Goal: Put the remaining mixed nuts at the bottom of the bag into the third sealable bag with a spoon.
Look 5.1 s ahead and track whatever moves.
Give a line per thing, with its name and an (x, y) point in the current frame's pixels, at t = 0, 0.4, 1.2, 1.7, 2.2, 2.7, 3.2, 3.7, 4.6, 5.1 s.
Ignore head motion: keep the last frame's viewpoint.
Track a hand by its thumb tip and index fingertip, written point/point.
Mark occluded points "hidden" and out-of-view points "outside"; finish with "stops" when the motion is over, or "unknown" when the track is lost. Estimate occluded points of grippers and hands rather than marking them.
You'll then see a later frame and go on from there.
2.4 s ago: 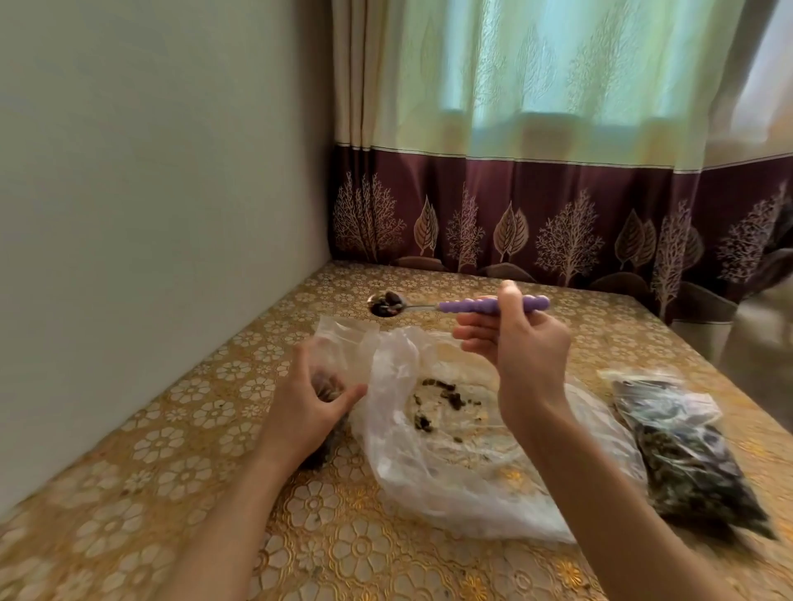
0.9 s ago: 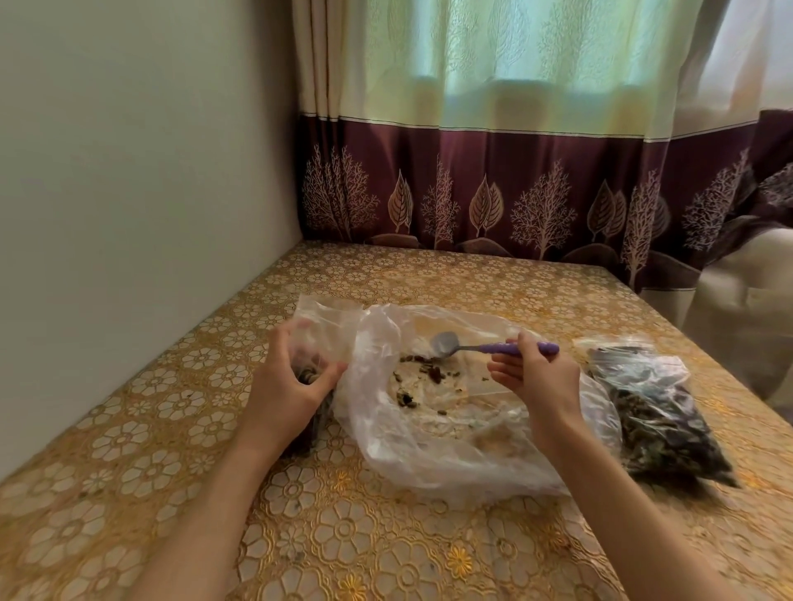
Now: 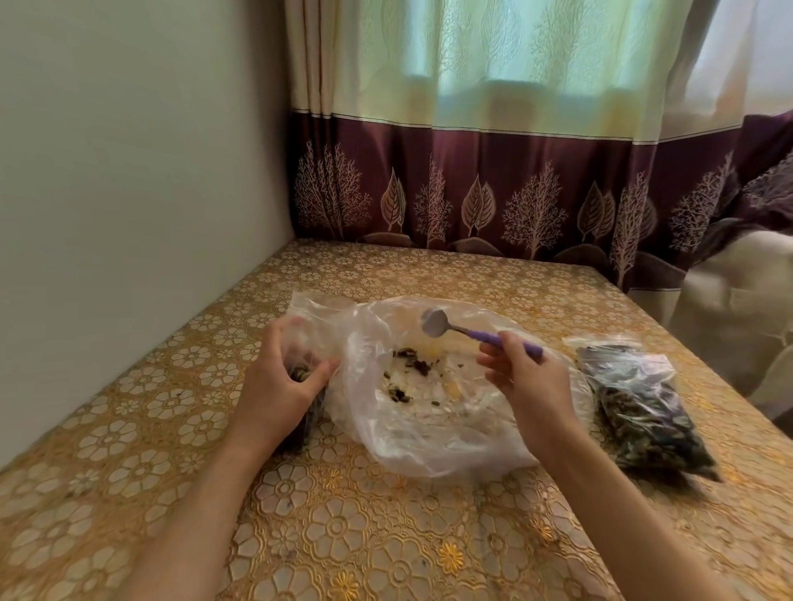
metal spoon with purple handle: (481, 337) (486, 353) (459, 365) (442, 361) (444, 373) (467, 381) (499, 359) (467, 376) (492, 348) (398, 290)
right hand: (503, 332)/(478, 336) (496, 361)/(484, 345) (476, 372)/(459, 363) (456, 366)/(437, 356) (461, 379)/(439, 367) (501, 360)/(482, 378) (524, 342)/(501, 358) (494, 365)/(469, 379) (530, 338)/(514, 357) (440, 262)/(408, 294)

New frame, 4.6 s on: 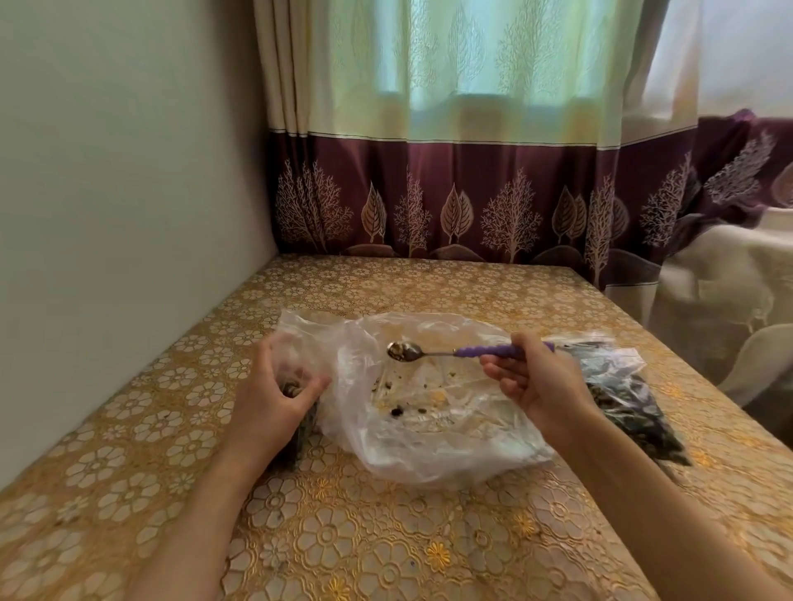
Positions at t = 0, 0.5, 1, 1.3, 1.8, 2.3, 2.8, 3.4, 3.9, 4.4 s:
metal spoon with purple handle: (470, 352) (375, 302) (476, 341) (496, 374) (443, 383) (437, 365) (463, 347) (378, 309) (463, 357) (444, 372)
right hand: (505, 340)/(489, 359) (413, 273)/(385, 305) (514, 308)/(494, 335) (527, 328)/(510, 364) (478, 343)/(453, 381) (466, 343)/(438, 366) (496, 332)/(472, 348) (411, 290)/(391, 303) (503, 322)/(476, 357) (472, 331)/(449, 375)

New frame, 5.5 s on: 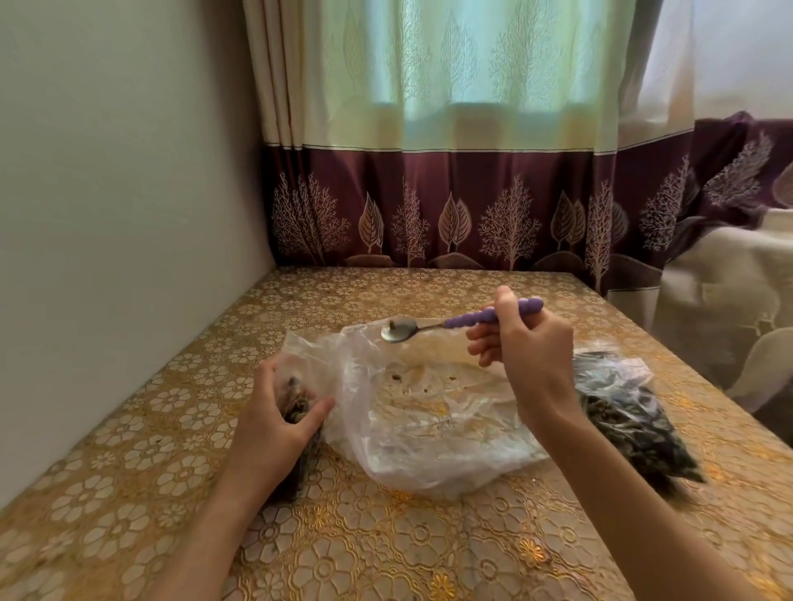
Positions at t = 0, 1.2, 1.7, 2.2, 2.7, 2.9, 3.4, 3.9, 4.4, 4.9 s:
metal spoon with purple handle: (462, 321) (410, 359) (461, 366) (448, 373) (401, 372) (427, 374) (479, 366) (443, 394) (455, 322) (420, 311)
right hand: (502, 286)/(470, 326) (421, 364)/(414, 347) (482, 357)/(470, 355) (469, 371)/(453, 366) (413, 372)/(398, 362) (443, 374)/(429, 367) (498, 348)/(487, 357) (475, 377)/(446, 398) (496, 301)/(468, 322) (461, 295)/(433, 308)

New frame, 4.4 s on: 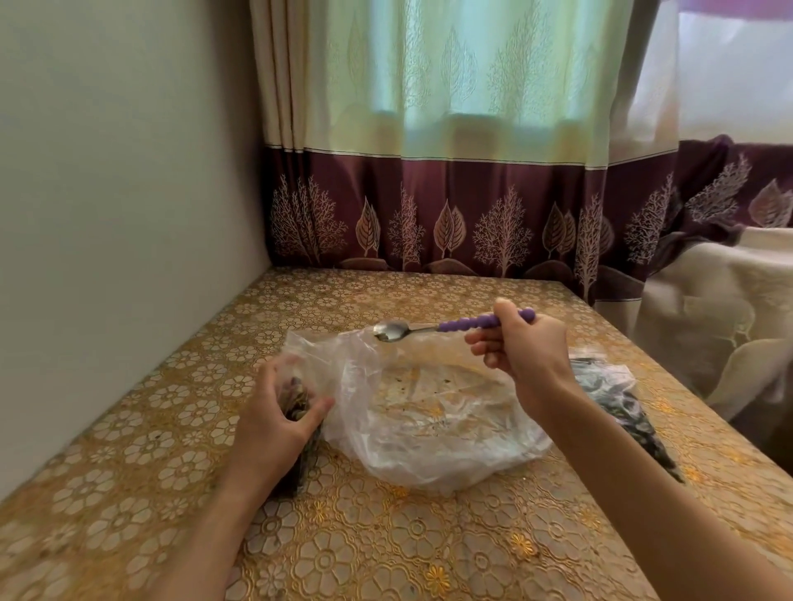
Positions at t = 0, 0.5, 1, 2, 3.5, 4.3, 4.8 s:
metal spoon with purple handle: (454, 326) (422, 314) (510, 369) (465, 354) (507, 270) (514, 391) (536, 399)
small zip bag of mixed nuts: (300, 409) (295, 407) (270, 396) stops
large translucent plastic bag: (440, 408) (440, 408) (440, 408) (467, 356) (424, 379) (445, 395) (442, 396)
left hand: (337, 402)/(307, 354) (332, 398)/(297, 349) (308, 354)/(257, 319) (430, 274)/(427, 270) (461, 439)/(403, 366) (392, 333)/(368, 288) (379, 354)/(341, 313)
right hand: (492, 307)/(467, 325) (460, 300)/(434, 312) (541, 389)/(523, 381) (472, 365)/(449, 384) (520, 314)/(519, 318) (544, 376)/(527, 388) (552, 369)/(540, 400)

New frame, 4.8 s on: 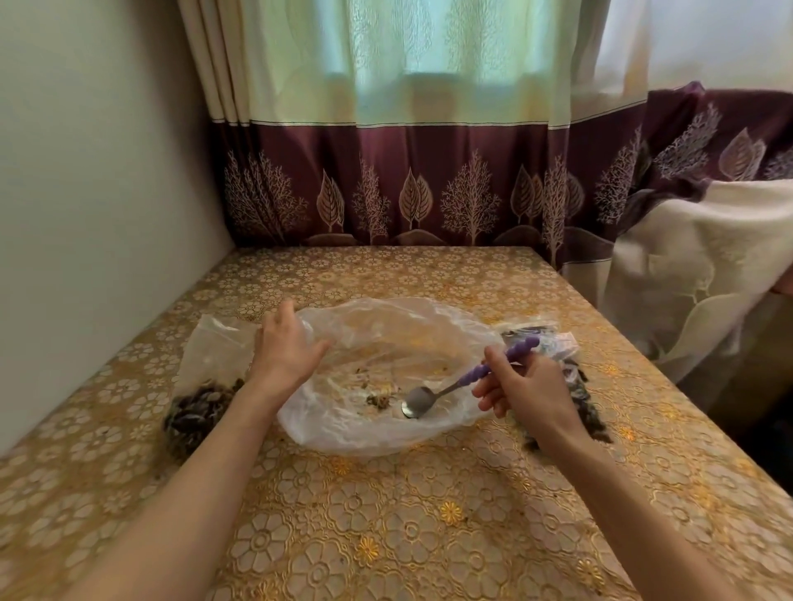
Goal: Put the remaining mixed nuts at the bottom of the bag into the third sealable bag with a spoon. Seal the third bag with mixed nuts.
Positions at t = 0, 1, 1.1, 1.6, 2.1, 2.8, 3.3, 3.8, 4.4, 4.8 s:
metal spoon with purple handle: (472, 375) (454, 389) (452, 384) (437, 361) (435, 353) (425, 318) (260, 303) (264, 315) (390, 360) (383, 365)
small zip bag of mixed nuts: (211, 387) (211, 387) (211, 387) (211, 387) (211, 387) (211, 387) (208, 388) (201, 393) (283, 403) (339, 383)
large translucent plastic bag: (389, 375) (410, 340) (409, 338) (402, 325) (384, 339) (363, 339) stops
left hand: (328, 338)/(288, 298) (373, 267)/(376, 229) (372, 272)/(373, 233) (365, 267)/(365, 233) (325, 268)/(318, 243) (263, 287)/(232, 255) (233, 402)/(202, 347) (230, 403)/(199, 350) (312, 399)/(296, 368) (366, 384)/(347, 366)
right hand: (489, 345)/(475, 376) (479, 366)/(451, 390) (478, 367)/(450, 386) (465, 355)/(440, 360) (469, 341)/(443, 353) (470, 292)/(439, 319) (333, 279)/(298, 304) (336, 312)/(316, 309) (424, 359)/(422, 360) (409, 355)/(403, 352)

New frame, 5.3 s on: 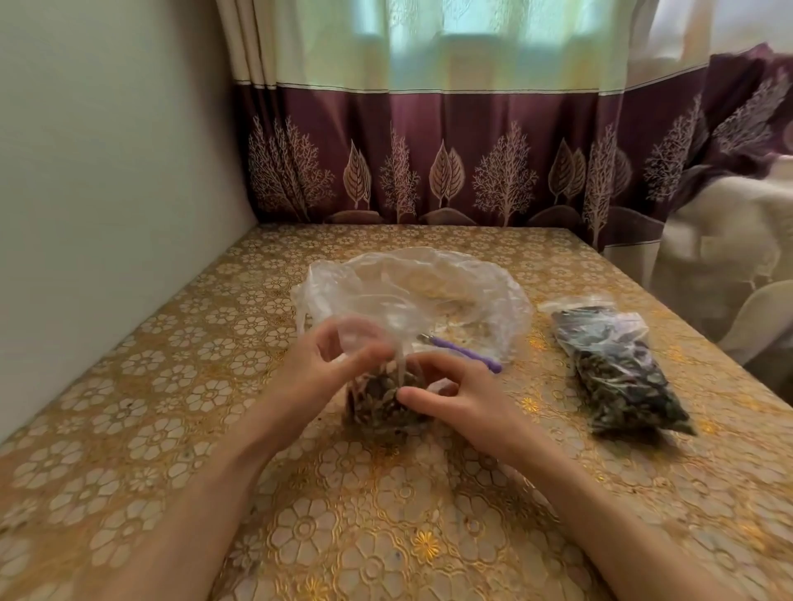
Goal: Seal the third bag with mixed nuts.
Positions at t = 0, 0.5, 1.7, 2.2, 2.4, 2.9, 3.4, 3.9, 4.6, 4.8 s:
small zip bag of mixed nuts: (385, 372) (396, 381) (410, 380) (411, 377) (410, 379) (413, 384) (414, 389) (414, 392) (439, 389) (448, 390)
left hand: (398, 352)/(393, 332) (379, 330)/(384, 314) (373, 334)/(371, 329) (376, 332)/(375, 338) (388, 335)/(378, 338) (392, 339)/(400, 342) (402, 345)/(409, 344) (421, 353)/(419, 348) (450, 402)/(414, 329) (472, 402)/(444, 338)
right hand: (395, 393)/(390, 364) (432, 332)/(416, 319) (453, 319)/(443, 317) (443, 318)/(445, 328) (434, 328)/(437, 330) (434, 330)/(429, 331) (424, 339)/(425, 339) (416, 346)/(412, 344) (540, 309)/(522, 304) (661, 296)/(646, 294)

